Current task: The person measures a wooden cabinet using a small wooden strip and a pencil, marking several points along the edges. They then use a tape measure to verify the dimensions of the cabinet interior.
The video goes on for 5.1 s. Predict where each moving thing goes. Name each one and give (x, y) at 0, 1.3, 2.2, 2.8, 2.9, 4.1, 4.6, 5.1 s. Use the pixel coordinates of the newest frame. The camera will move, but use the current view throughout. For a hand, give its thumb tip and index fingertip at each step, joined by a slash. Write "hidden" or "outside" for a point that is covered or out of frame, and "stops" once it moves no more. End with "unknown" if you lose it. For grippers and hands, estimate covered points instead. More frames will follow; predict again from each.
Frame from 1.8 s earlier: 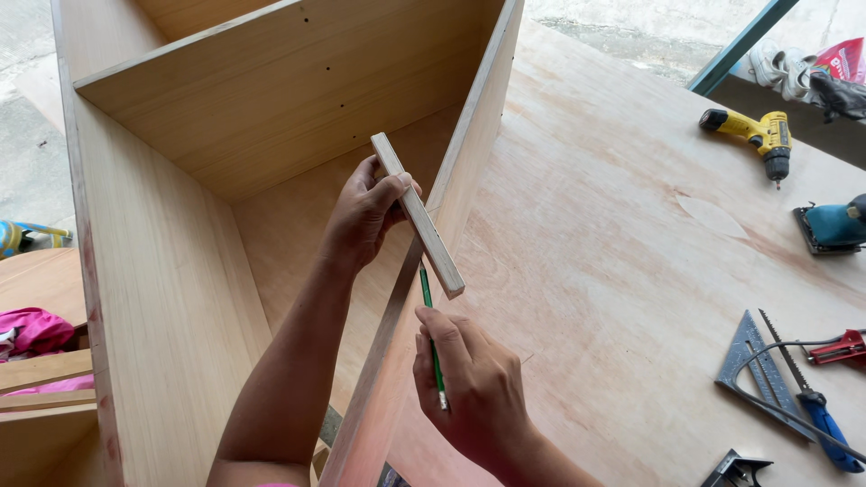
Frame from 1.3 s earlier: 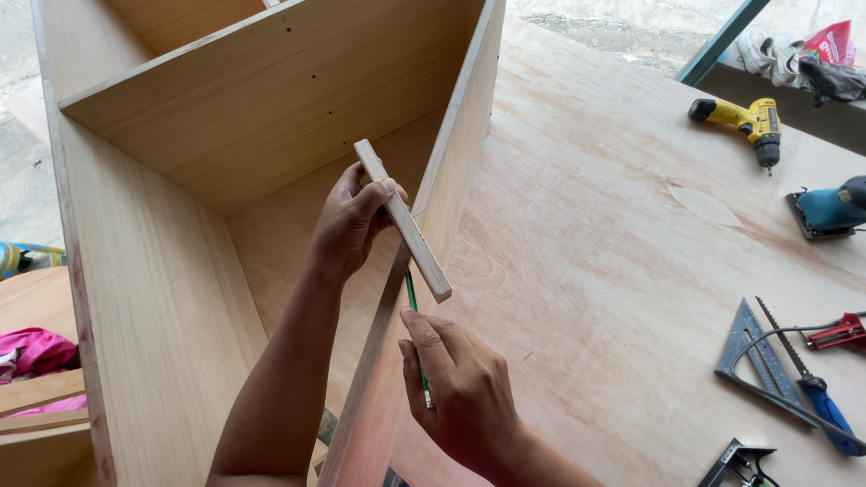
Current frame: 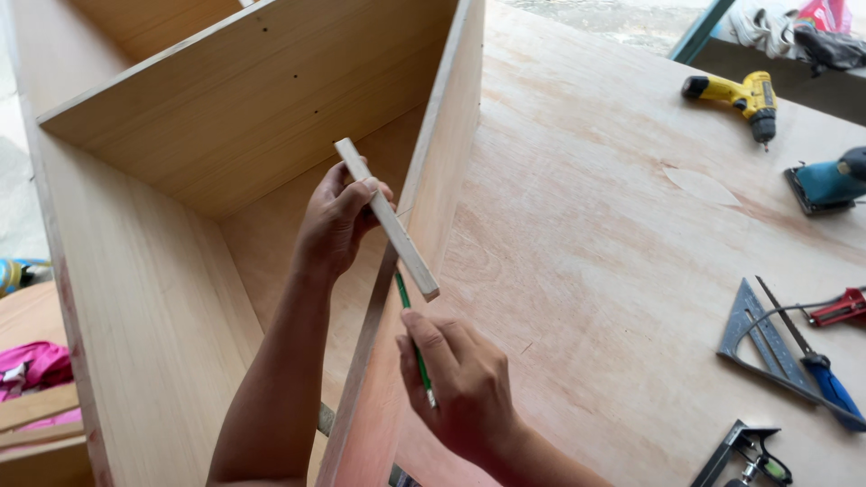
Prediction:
green pencil: (414, 335) (396, 315) (402, 319) (421, 353) (417, 343) (412, 325) (412, 322) (431, 395)
right hand: (402, 338)/(404, 312) (385, 323)/(391, 293) (392, 321)/(395, 295) (408, 358)/(407, 331) (405, 346)/(405, 319) (399, 332)/(401, 297) (399, 333)/(402, 299) (414, 399)/(408, 382)

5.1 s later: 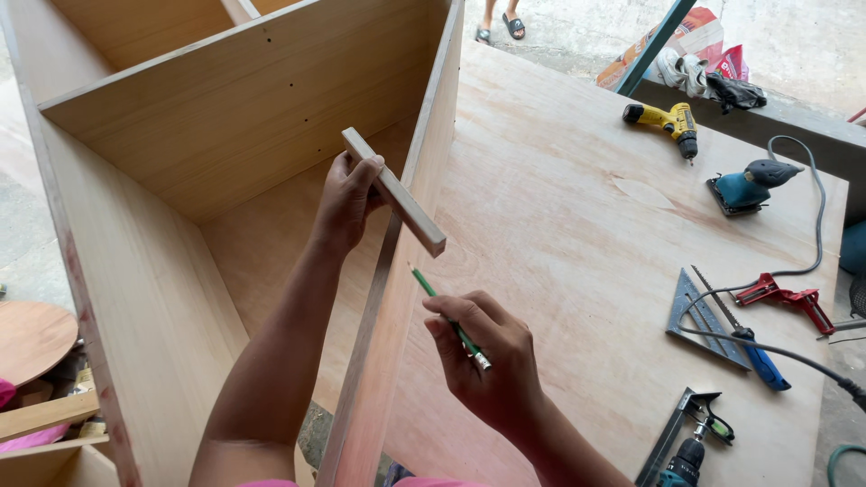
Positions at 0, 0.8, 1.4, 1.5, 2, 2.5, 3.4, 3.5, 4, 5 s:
small wooden strip: (395, 192) (475, 274) (432, 419) (427, 422) (404, 436) (379, 433) (400, 406) (416, 393) (376, 349) (453, 207)
green pencil: (448, 315) (510, 369) (465, 406) (459, 413) (424, 430) (402, 431) (419, 418) (442, 397) (391, 343) hidden
wooden cabinet with angled end: (244, 156) (244, 156) (244, 156) (244, 156) (244, 156) (244, 156) (244, 156) (244, 156) (265, 175) (296, 162)
left hand: (377, 159)/(373, 160) (525, 261)/(486, 247) (426, 366)/(406, 377) (422, 382)/(404, 378) (400, 397)/(397, 366) (396, 387)/(371, 383) (398, 441)/(370, 383) (339, 434)/(318, 379) (191, 372)/(178, 367) (382, 249)/(371, 256)
right hand: (434, 318)/(427, 307) (485, 348)/(483, 318) (421, 432)/(431, 363) (418, 438)/(419, 379) (386, 452)/(389, 387) (368, 445)/(376, 412) (400, 415)/(390, 407) (392, 404)/(401, 391) (357, 362)/(365, 351) (447, 231)/(456, 205)

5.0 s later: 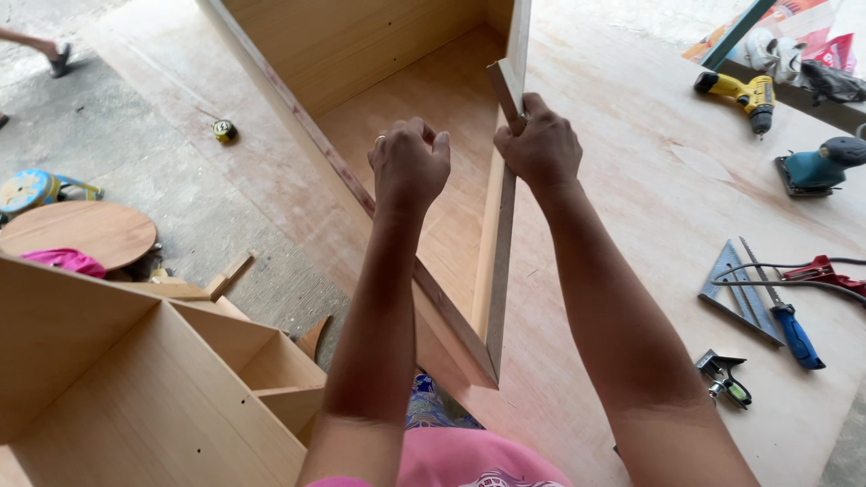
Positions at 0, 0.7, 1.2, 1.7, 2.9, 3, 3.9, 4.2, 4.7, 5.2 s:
small wooden strip: (513, 111) (523, 120) (535, 118) (573, 127) (571, 147) (549, 127) (385, 146) (419, 141) (429, 148) (431, 149)
green pencil: hidden (559, 155) (569, 135) (612, 143) (613, 171) (576, 161) (412, 105) (445, 96) (451, 148) (452, 170)
wooden cabinet with angled end: (372, 74) (368, 43) (357, 41) (356, 45) (335, 34) (336, 29) (340, 41) stops
left hand: (443, 138)/(432, 146) (358, 85)/(352, 102) (317, 98)/(313, 132) (359, 134)/(349, 166) (332, 181)/(343, 179) (320, 174)/(335, 165) (355, 159)/(382, 143) (388, 164)/(425, 151) (386, 179)/(423, 169) (386, 180)/(422, 167)
right hand: (503, 132)/(516, 111) (520, 128)/(531, 117) (523, 117)/(535, 97) (563, 127)/(573, 106) (559, 156)/(582, 126) (530, 129)/(565, 107) (404, 102)/(458, 65) (440, 94)/(491, 49) (422, 132)/(470, 120) (473, 149)/(482, 147)

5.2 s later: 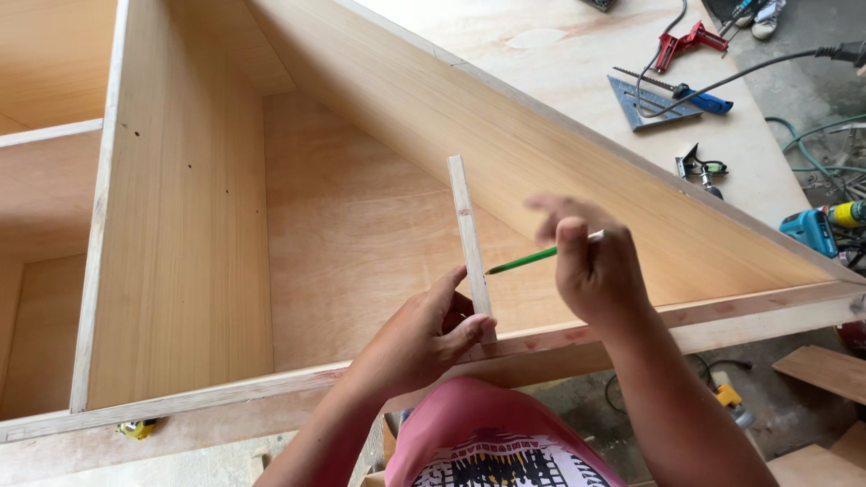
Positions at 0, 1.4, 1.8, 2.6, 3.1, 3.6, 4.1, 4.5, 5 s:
small wooden strip: (471, 248) (470, 247) (470, 247) (472, 249) (472, 249) (471, 249) (443, 207) (424, 93) (432, 81)
green pencil: (544, 253) (528, 228) (526, 229) (524, 233) (525, 229) (524, 230) (549, 168) (490, 19) (454, 10)
left hand: (483, 319)/(468, 267) (489, 322)/(492, 279) (488, 322)/(490, 280) (490, 322)/(482, 271) (491, 321)/(479, 267) (489, 320)/(484, 273) (468, 276)/(450, 234) (437, 134)/(447, 130) (449, 111)/(449, 108)
right hand: (571, 223)/(525, 204) (516, 242)/(506, 219) (514, 243)/(505, 221) (512, 246)/(501, 224) (511, 249)/(495, 227) (507, 252)/(496, 228) (542, 194)/(515, 162) (470, 27)/(457, 30) (422, 13)/(417, 12)

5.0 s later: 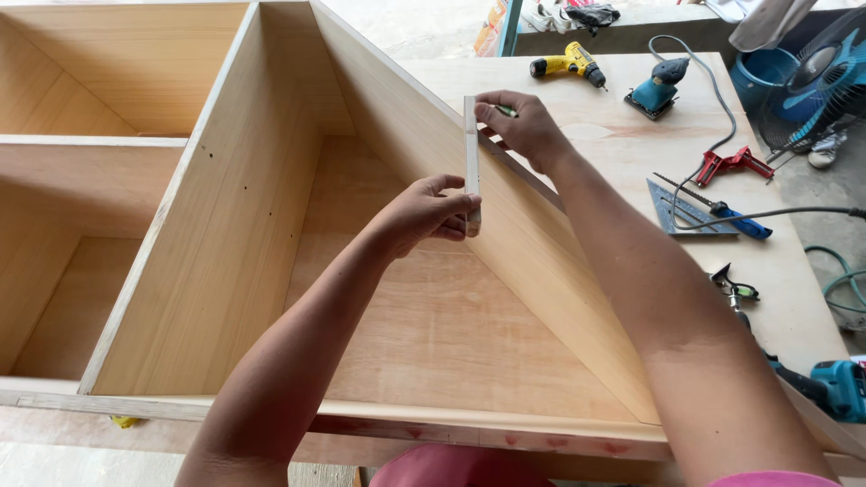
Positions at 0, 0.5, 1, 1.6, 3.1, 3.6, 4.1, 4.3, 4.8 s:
left hand: (479, 196)/(481, 191) (488, 197)/(470, 183) (470, 178)/(477, 178) (471, 178)/(480, 177) (480, 177)/(482, 189) stops
right hand: (475, 108)/(471, 104) (474, 90)/(474, 103) stops

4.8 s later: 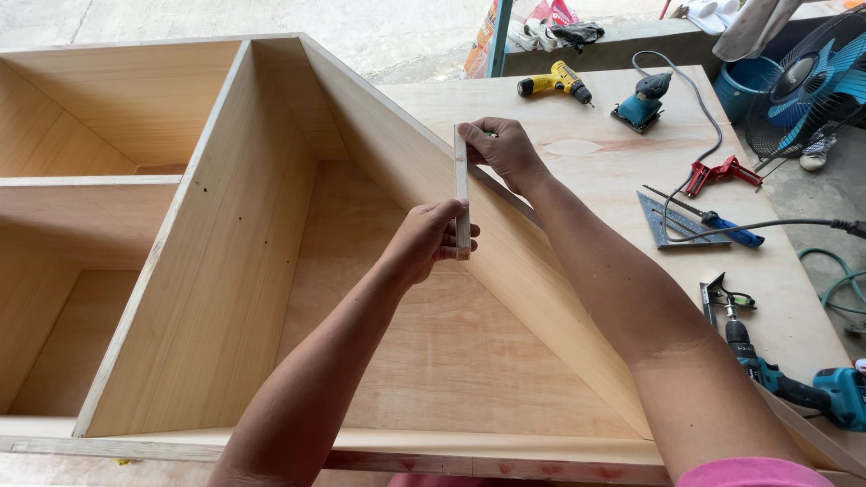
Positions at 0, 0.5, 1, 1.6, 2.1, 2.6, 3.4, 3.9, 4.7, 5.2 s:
green pencil: (490, 134) (490, 135) (490, 134) (491, 134) (489, 132) (489, 133) (471, 80) (454, 89) (443, 96) (432, 112)
right hand: (454, 123)/(456, 134) (455, 123)/(456, 132) (454, 122)/(456, 133) (456, 122)/(457, 133) (454, 122)/(456, 132) (454, 121)/(455, 132) (463, 64)/(453, 81) (443, 90)/(445, 98) (442, 116)/(438, 106) (433, 126)/(429, 117)

